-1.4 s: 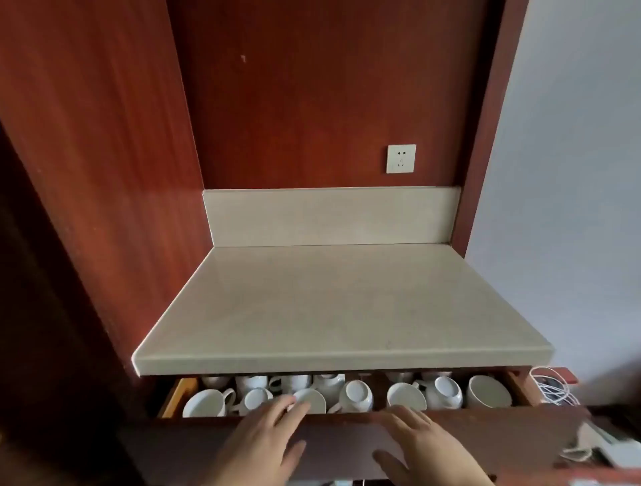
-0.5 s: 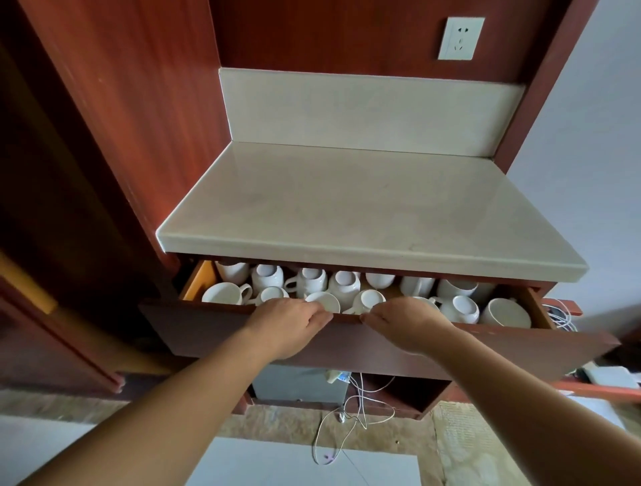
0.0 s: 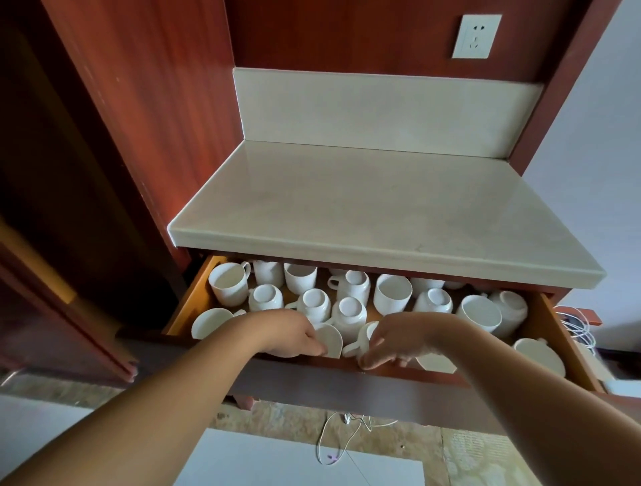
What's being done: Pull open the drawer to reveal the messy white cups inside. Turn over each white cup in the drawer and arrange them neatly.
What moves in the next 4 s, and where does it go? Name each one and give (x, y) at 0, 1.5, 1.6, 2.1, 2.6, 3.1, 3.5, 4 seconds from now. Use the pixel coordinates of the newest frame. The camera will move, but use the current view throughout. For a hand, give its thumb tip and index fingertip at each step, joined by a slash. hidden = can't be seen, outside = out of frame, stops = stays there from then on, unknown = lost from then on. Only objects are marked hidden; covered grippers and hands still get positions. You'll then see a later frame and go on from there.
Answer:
wooden drawer: (366, 331) (357, 363) stops
white cup: hidden (291, 277) (291, 277) (291, 277) (291, 277) (281, 279) (267, 280) (264, 278)
left hand: (326, 347)/(302, 357) (262, 289)/(267, 279) (263, 297)/(265, 274) (259, 310)/(264, 280) (256, 296)/(254, 277) (220, 292)/(225, 292) (231, 285)/(230, 285) (221, 282)/(233, 280)
right hand: (356, 360)/(376, 363) (278, 312)/(284, 304) (275, 310)/(281, 290) (279, 331)/(279, 293) (284, 298)/(296, 281) (286, 287)/(290, 282) (284, 285)/(279, 281) (272, 290)/(275, 278)

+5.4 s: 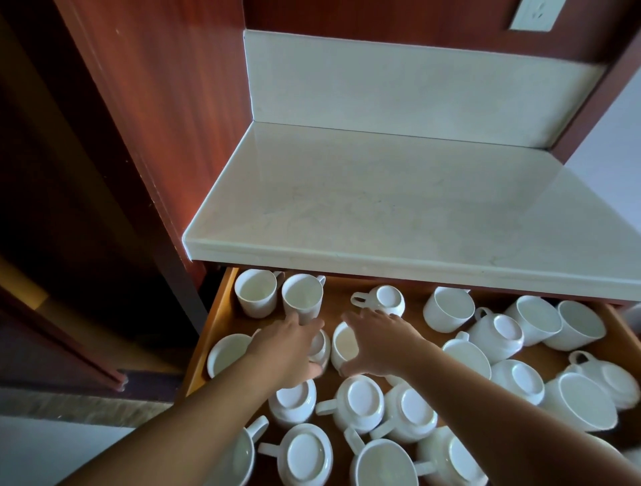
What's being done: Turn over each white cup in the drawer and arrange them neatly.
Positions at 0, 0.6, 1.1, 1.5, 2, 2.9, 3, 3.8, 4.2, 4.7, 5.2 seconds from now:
white cup: (385, 302) (376, 306) (380, 314) (386, 322) (392, 315) (386, 321) (391, 317) (383, 304) (359, 307) (340, 304) (337, 304)
left hand: (321, 362)/(321, 319) (349, 330)/(353, 300) (370, 359)/(357, 335) (372, 337)/(356, 323) (385, 344)/(385, 298) (410, 339)/(369, 294) (414, 339)/(375, 300) (320, 295)/(315, 289) (293, 314)/(288, 287) (295, 312)/(288, 294) (296, 306)/(285, 304)
right hand: (339, 371)/(344, 318) (385, 316)/(371, 281) (380, 322)/(372, 290) (389, 337)/(379, 297) (402, 345)/(409, 300) (395, 356)/(387, 291) (394, 353)/(383, 307) (388, 320)/(386, 322) (363, 321)/(361, 324) (348, 316)/(344, 306) (343, 321)/(343, 317)

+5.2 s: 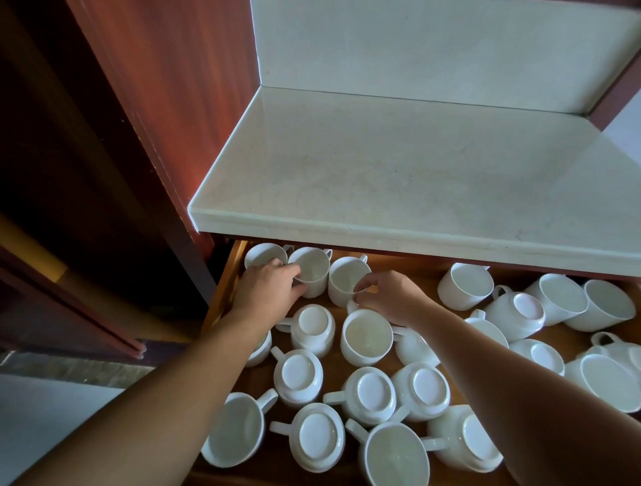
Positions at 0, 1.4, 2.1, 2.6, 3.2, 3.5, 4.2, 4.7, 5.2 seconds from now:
white cup: (416, 348) (416, 348) (416, 348) (418, 343) (416, 326) (420, 303) (409, 297) (395, 293) (396, 292)
left hand: (306, 280)/(294, 278) (302, 282)/(291, 275) (305, 285)/(293, 260) (395, 331)/(393, 305) (408, 334)/(393, 296) (442, 313)/(409, 275) (427, 320)/(411, 292) (414, 310)/(400, 270) (406, 305)/(403, 302)
right hand: (355, 297)/(354, 292) (349, 283)/(351, 280) (351, 288)/(354, 267) (417, 347)/(410, 315) (422, 326)/(418, 296) (441, 293)/(435, 281) (421, 285)/(423, 302) (419, 297)/(417, 302) (481, 298)/(474, 295)

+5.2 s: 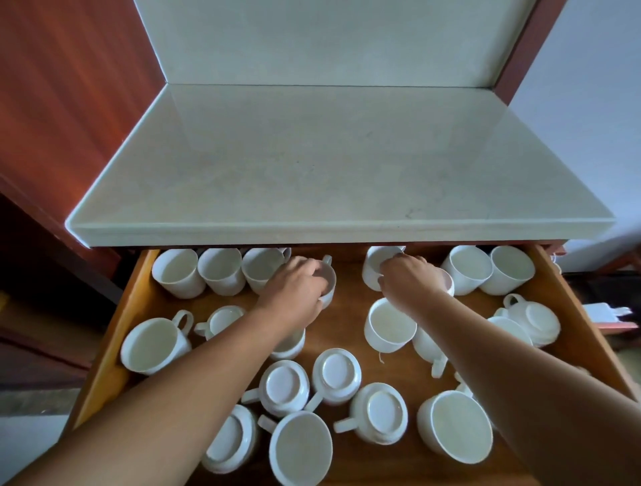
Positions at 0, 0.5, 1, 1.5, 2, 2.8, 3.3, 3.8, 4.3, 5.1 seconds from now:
white cup: (317, 282) (316, 278) (314, 272) (308, 270) stops
white cup: (383, 267) (365, 285) (356, 285) (344, 275) (345, 273) stops
white cup: (390, 325) (390, 325) (390, 325) (390, 325) (390, 325) (390, 325) (390, 325) (411, 325) (409, 325) (372, 329)
white cup: (441, 283) (441, 283) (441, 283) (441, 283) (441, 283) (441, 283) (441, 283) (431, 290) (419, 291) (401, 298)
left hand: (319, 294)/(318, 291) (315, 289)/(321, 272) (304, 280)/(335, 257) (316, 283)/(313, 241) (314, 286)/(299, 242) (316, 284)/(297, 242) (378, 317)/(376, 281) (420, 341)/(399, 307) (413, 344)/(400, 299) (365, 343)/(363, 309)
right hand: (391, 277)/(388, 275) (362, 284)/(370, 274) (357, 296)/(340, 258) (341, 291)/(335, 250) (337, 286)/(364, 258) (341, 290)/(366, 250) (435, 277)/(435, 278) (456, 295)/(444, 267) (425, 303)/(420, 264) (413, 303)/(409, 270)

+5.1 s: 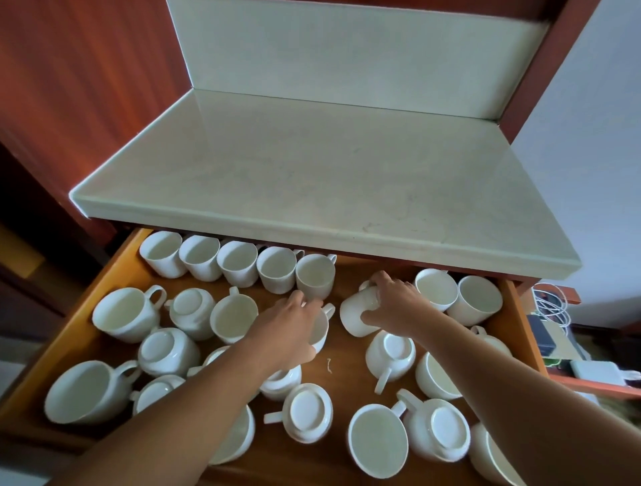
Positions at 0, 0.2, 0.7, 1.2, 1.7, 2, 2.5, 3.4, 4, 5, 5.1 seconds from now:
white cup: (311, 329) (310, 327) (308, 327) (314, 329) (314, 329) (314, 329) (311, 329) (358, 297) (360, 282) stops
white cup: (363, 311) (369, 316) (367, 314) (384, 294) (380, 308) (368, 308) (365, 309) (385, 313) (390, 292) stops
left hand: (309, 344)/(315, 312) (318, 348)/(326, 302) (339, 330)/(335, 294) (385, 310)/(371, 263) (380, 328)/(381, 273) (360, 328)/(353, 288) (308, 346)/(330, 302) (364, 310)/(368, 268) (367, 300)/(366, 258) (351, 292)/(353, 261) (350, 290)/(352, 260)
right hand: (364, 315)/(371, 283) (366, 319)/(367, 287) (368, 326)/(355, 295) (387, 299)/(377, 276) (393, 299)/(382, 300) (391, 303)/(380, 295) (358, 319)/(358, 267) (380, 331)/(379, 285) (384, 300)/(383, 259) (387, 302)/(389, 262) (386, 301)/(390, 261)

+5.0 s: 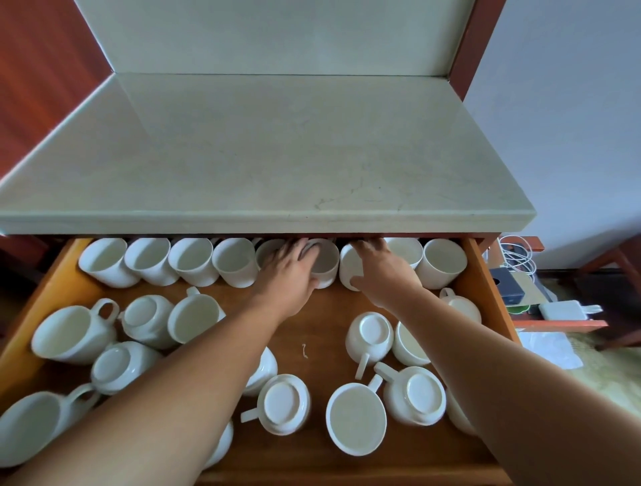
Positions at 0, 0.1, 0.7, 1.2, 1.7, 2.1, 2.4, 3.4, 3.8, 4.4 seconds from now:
white cup: (441, 263) (441, 263) (441, 263) (441, 263) (441, 265) (442, 272) (446, 281) (411, 274) (298, 306) (304, 324)
left hand: (316, 274)/(315, 242) (314, 273)/(314, 241) (350, 308)/(346, 274) (358, 300)/(355, 269) (384, 272)/(388, 278) (396, 267)/(389, 270) (383, 279)/(398, 251) (335, 273)/(338, 265) (256, 283)/(264, 283) (309, 280)/(315, 268)
right hand: (354, 278)/(352, 237) (354, 278)/(353, 236) (386, 272)/(380, 258) (422, 275)/(406, 262) (457, 274)/(453, 270) (458, 292)/(452, 281) (457, 301)/(452, 291) (424, 285)/(410, 281) (311, 319)/(312, 319) (326, 332)/(318, 321)

